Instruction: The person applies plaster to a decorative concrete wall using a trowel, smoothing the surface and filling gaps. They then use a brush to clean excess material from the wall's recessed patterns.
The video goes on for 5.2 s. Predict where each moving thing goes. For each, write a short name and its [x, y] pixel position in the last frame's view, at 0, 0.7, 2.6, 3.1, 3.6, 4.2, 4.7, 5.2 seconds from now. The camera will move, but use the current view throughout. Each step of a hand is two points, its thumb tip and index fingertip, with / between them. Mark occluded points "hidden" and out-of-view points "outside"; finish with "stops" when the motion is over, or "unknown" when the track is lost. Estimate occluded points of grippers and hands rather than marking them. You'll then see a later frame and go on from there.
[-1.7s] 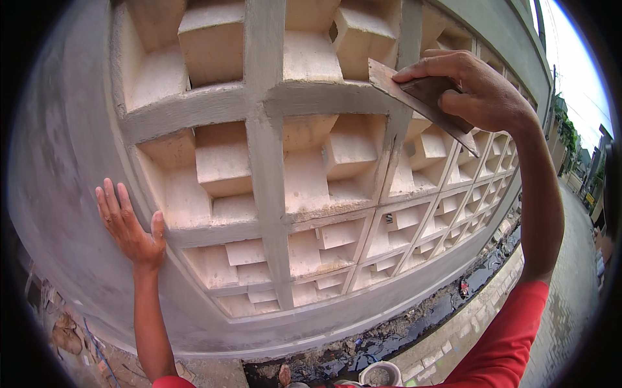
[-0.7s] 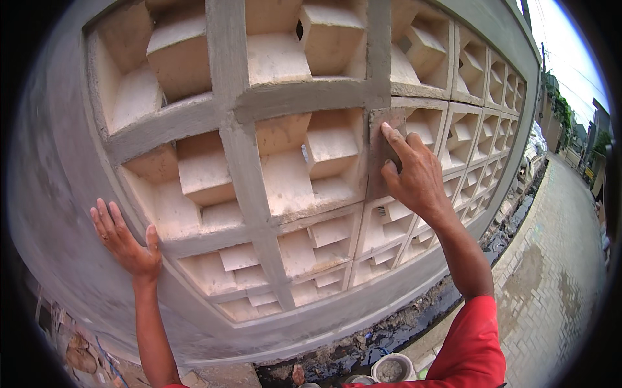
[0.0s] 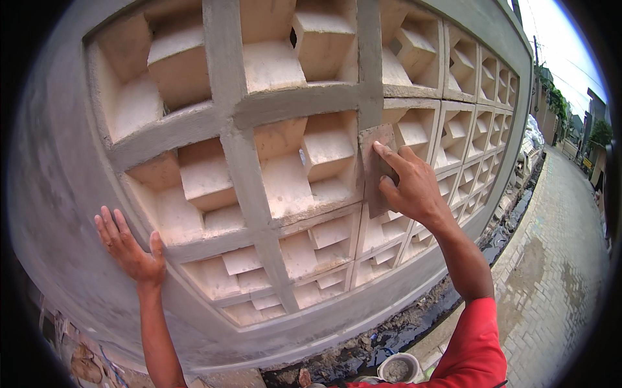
rectangular plastering trowel with wooden handle: [379, 170] [380, 191] [385, 381] [386, 377] [412, 348] [376, 162] [361, 102] [380, 115]
right hand: [392, 172]/[382, 139] [396, 201]/[387, 166] [388, 382]/[387, 381] [390, 379]/[388, 378] [414, 353]/[409, 345] [381, 188]/[409, 159] [364, 117]/[391, 93] [381, 134]/[407, 106]

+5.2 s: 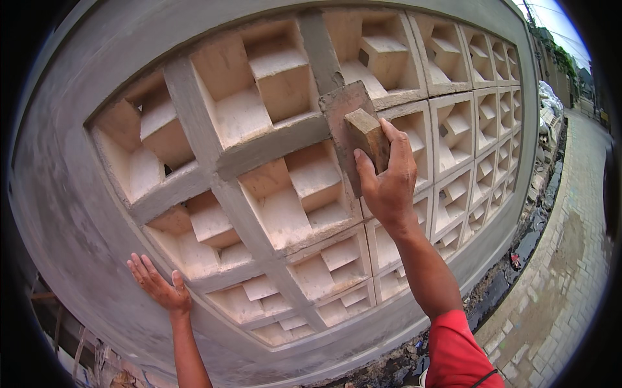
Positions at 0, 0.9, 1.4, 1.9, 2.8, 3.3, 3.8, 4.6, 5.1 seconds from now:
rectangular plastering trowel with wooden handle: [356, 136] [349, 168] [342, 110] [344, 99] [372, 155] [368, 173] [363, 142] [377, 180] [360, 168]
right hand: [362, 153]/[381, 120] [358, 180]/[371, 145] [352, 119]/[350, 83] [355, 110]/[352, 75] [379, 155]/[364, 117] [381, 171]/[365, 137] [371, 149]/[361, 113] [383, 185]/[372, 148] [366, 173]/[362, 136]

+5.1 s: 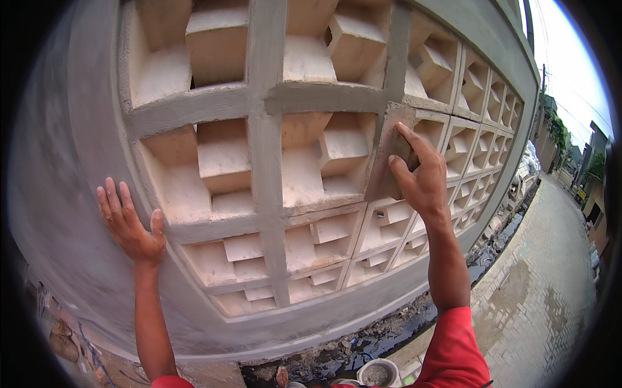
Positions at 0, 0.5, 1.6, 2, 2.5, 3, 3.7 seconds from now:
rectangular plastering trowel with wooden handle: [392, 150] [338, 147] [402, 162] [380, 199] [393, 187] [395, 197] [386, 285]
right hand: [396, 157]/[402, 124] [345, 152]/[359, 118] [406, 169]/[410, 136] [392, 201]/[391, 170] [403, 194]/[400, 162] [407, 193]/[404, 168] [400, 276]/[394, 258]

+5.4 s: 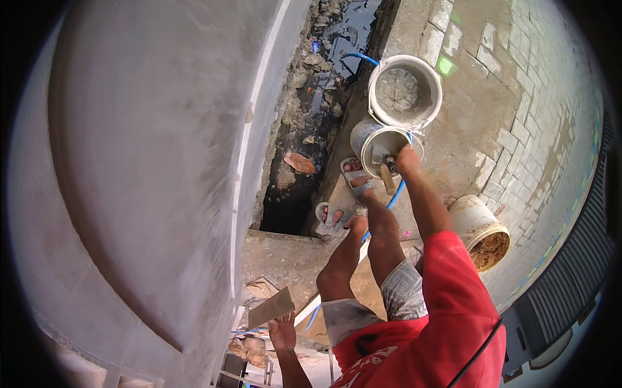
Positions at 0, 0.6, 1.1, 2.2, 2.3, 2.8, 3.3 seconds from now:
rectangular plastering trowel with wooden handle: [271, 307] [273, 291] hidden hidden hidden hidden hidden
paintbrush with yellow bristles: [392, 163] [403, 158] [449, 81] hidden hidden hidden hidden
left hand: [271, 322]/[272, 307] [275, 308]/[275, 295] [258, 285]/[260, 271] [249, 314]/[255, 286] [246, 303]/[257, 278] [245, 310]/[258, 289] unknown
right hand: [399, 153]/[404, 152] [410, 170]/[416, 171] [455, 145]/[439, 131] unknown

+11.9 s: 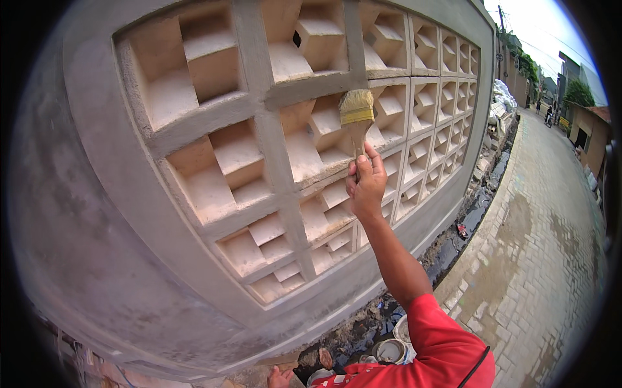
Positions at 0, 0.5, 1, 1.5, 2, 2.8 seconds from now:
paintbrush with yellow bristles: [357, 122] [356, 125] [356, 129] [306, 115] [313, 112] [330, 104]
right hand: [362, 157]/[363, 143] [358, 160]/[357, 146] [363, 172]/[360, 154] [313, 164]/[321, 137] [310, 160]/[320, 131] [345, 174]/[348, 146]

